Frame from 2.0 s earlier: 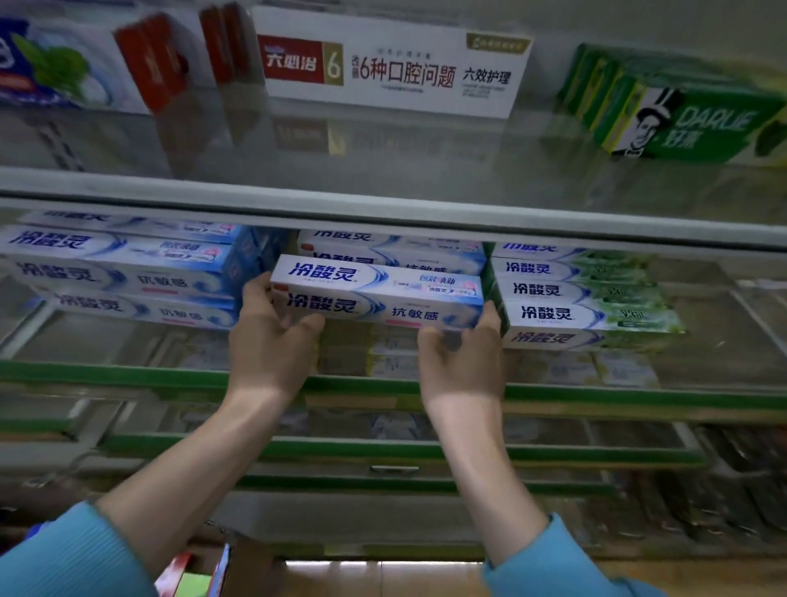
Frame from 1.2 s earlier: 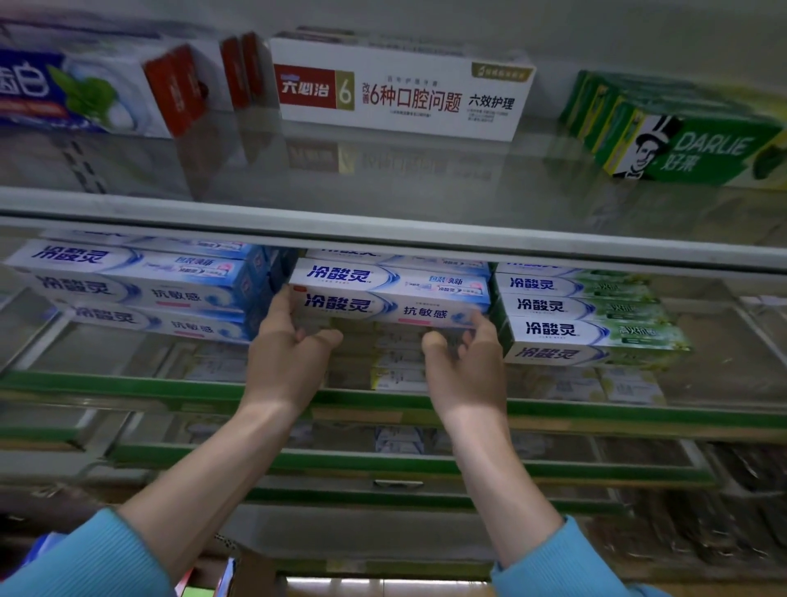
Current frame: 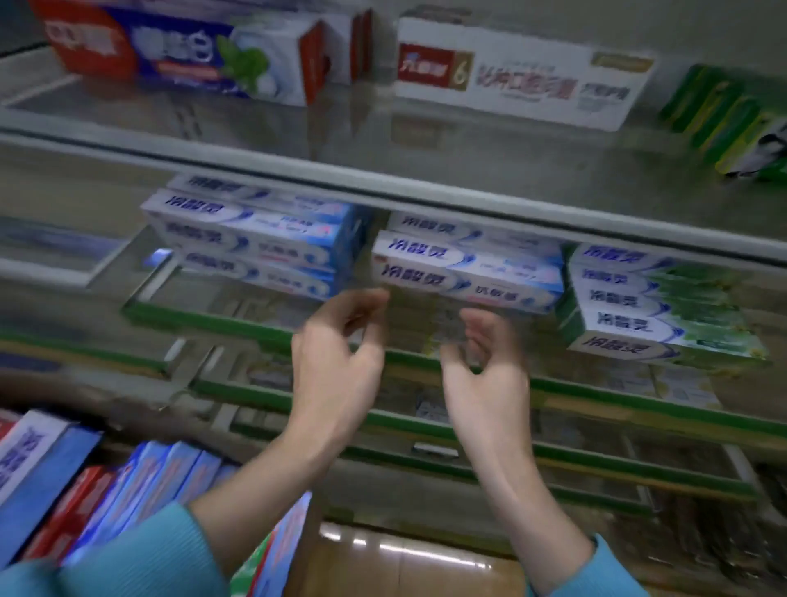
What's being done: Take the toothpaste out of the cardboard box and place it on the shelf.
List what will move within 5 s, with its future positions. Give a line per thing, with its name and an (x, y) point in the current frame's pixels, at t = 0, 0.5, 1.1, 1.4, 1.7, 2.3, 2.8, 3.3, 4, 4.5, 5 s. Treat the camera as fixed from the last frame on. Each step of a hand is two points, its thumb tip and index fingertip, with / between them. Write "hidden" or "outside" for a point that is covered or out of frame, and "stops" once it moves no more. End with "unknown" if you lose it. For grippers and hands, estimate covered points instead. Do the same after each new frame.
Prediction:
red and blue Zhonghua toothpaste box: hidden outside outside outside outside outside outside outside outside outside (65, 167)
left hand: (380, 317)/(388, 291) (5, 486)/(12, 497) outside outside outside outside outside outside outside outside outside/(2, 142)
right hand: (443, 341)/(460, 309) (105, 510)/(93, 500) outside outside/(7, 437) outside outside outside outside outside (16, 202)/(29, 194) (99, 167)/(122, 176)

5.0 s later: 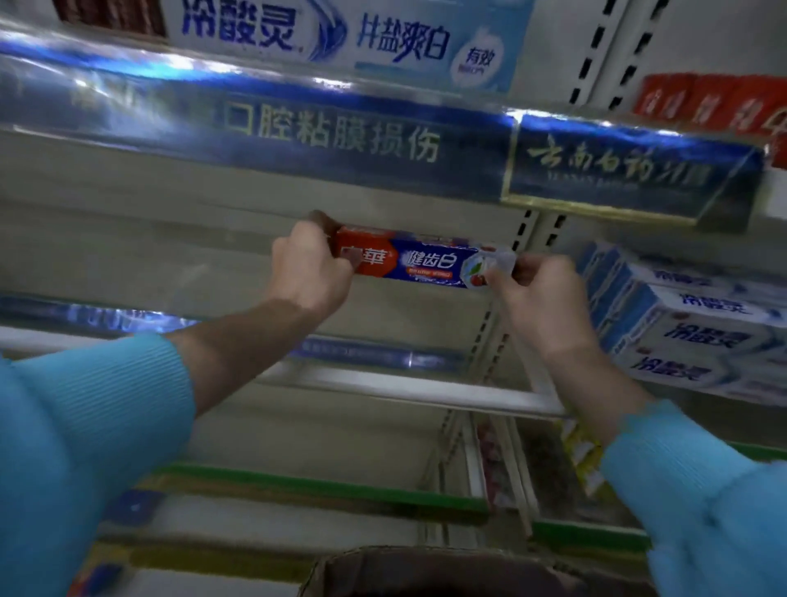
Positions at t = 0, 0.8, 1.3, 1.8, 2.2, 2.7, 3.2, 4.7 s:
red and blue Zhonghua toothpaste box: outside outside outside outside outside outside (402, 547) (439, 328)
left hand: (350, 249)/(341, 233) (351, 267)/(357, 261) (325, 263)/(323, 261) (304, 561)/(285, 530) (252, 559)/(247, 558) (205, 556)/(203, 564) outside (348, 310)/(313, 294)
right hand: (492, 259)/(490, 268) (476, 276)/(477, 271) (492, 315)/(507, 279) outside/(400, 565) outside outside (516, 495)/(527, 430) (550, 357)/(531, 369)

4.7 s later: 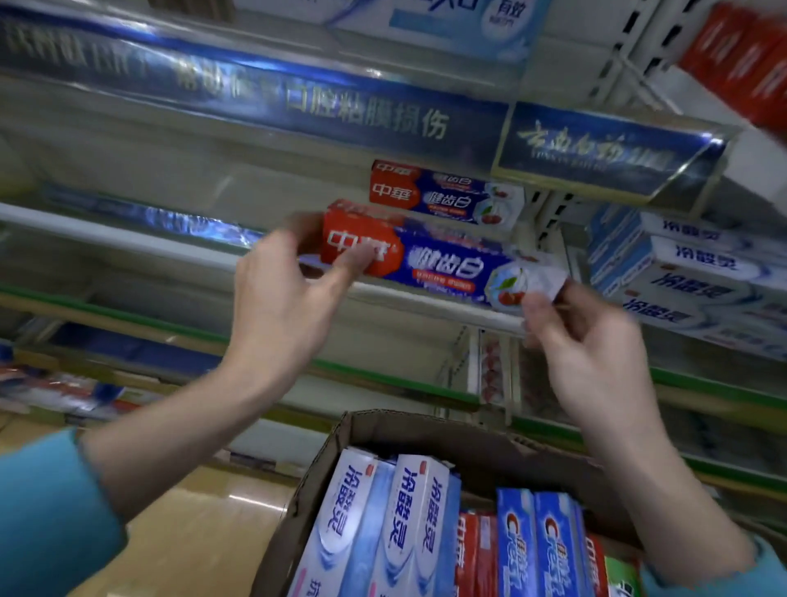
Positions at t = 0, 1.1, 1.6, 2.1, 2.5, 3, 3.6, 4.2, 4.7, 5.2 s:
red and blue Zhonghua toothpaste box: (443, 262) (441, 214) (438, 214) (438, 214) (438, 214) (438, 214) (438, 214) hidden hidden hidden
white and blue Lengsuanling toothpaste box: (412, 529) (412, 529) (412, 529) (412, 529) (402, 596) outside hidden outside outside outside
left hand: (373, 243)/(348, 226) (380, 207)/(366, 197) (385, 232)/(365, 198) (392, 385)/(391, 378) (396, 407)/(399, 401) (530, 438)/(521, 422) outside outside outside outside
right hand: (529, 292)/(515, 299) (503, 229)/(509, 226) (510, 252)/(521, 235) (429, 478)/(457, 448) (403, 495)/(435, 474) (505, 488)/(490, 451) outside outside outside outside

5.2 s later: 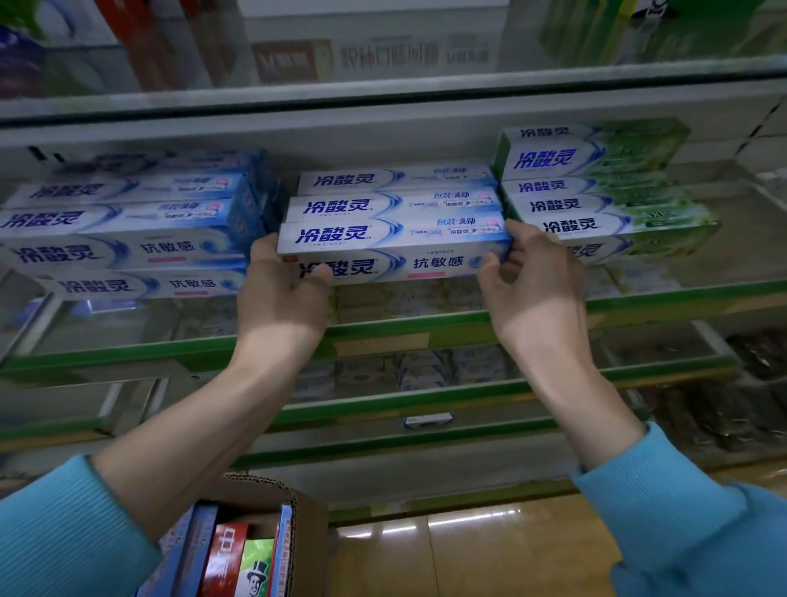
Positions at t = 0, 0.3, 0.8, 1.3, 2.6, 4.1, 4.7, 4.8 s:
left hand: (320, 265)/(302, 238) (310, 234)/(276, 214) (312, 214)/(288, 197) (311, 217)/(282, 190) outside/(7, 575) outside outside outside
right hand: (489, 248)/(507, 219) (473, 226)/(500, 194) (456, 195)/(475, 192) (449, 194)/(481, 176) (62, 584)/(132, 494) outside outside outside

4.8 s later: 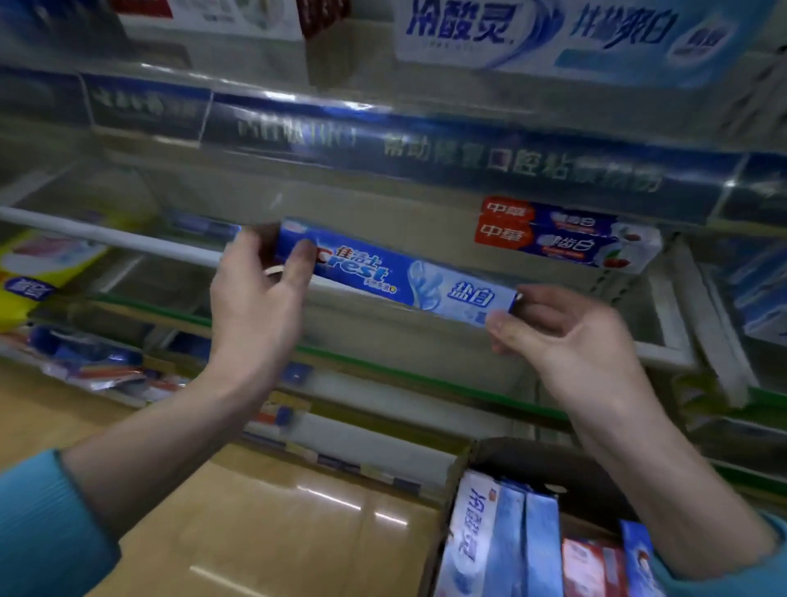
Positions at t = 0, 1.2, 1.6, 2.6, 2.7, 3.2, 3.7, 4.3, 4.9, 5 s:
blue Crest toothpaste box: (396, 276) (381, 184) (380, 175) stops
blue Crest toothpaste box: (639, 560) hidden hidden outside outside (685, 595) (514, 406) (349, 181) (357, 201) (357, 200)
left hand: (305, 240)/(298, 236) (304, 195)/(315, 171) (307, 219)/(313, 180) (685, 596)/(643, 549) (678, 596)/(638, 548) (683, 563)/(627, 518) (433, 363)/(421, 337) (271, 161)/(275, 165) (303, 199)/(304, 183) (299, 199)/(304, 182)
right hand: (489, 320)/(499, 300) (415, 215)/(416, 194) (445, 250)/(462, 208) outside outside outside (637, 480)/(648, 440) (417, 196)/(417, 182) (403, 221)/(405, 210) (402, 223)/(403, 208)

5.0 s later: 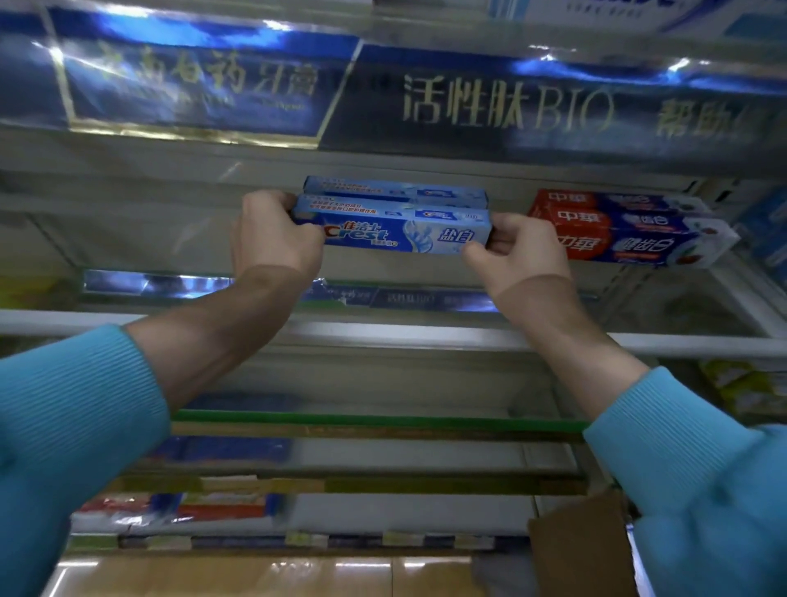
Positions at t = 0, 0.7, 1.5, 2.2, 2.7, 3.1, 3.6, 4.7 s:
blue Crest toothpaste box: outside outside outside outside outside (601, 354) (392, 247) (388, 240)
left hand: (315, 232)/(314, 210) (336, 249)/(318, 205) outside outside outside (425, 306)/(426, 281) (271, 246)/(289, 235) (302, 273)/(306, 251)
right hand: (467, 246)/(460, 227) (483, 264)/(495, 219) outside outside outside (746, 389)/(679, 359) (494, 255)/(500, 238) (497, 265)/(497, 234)

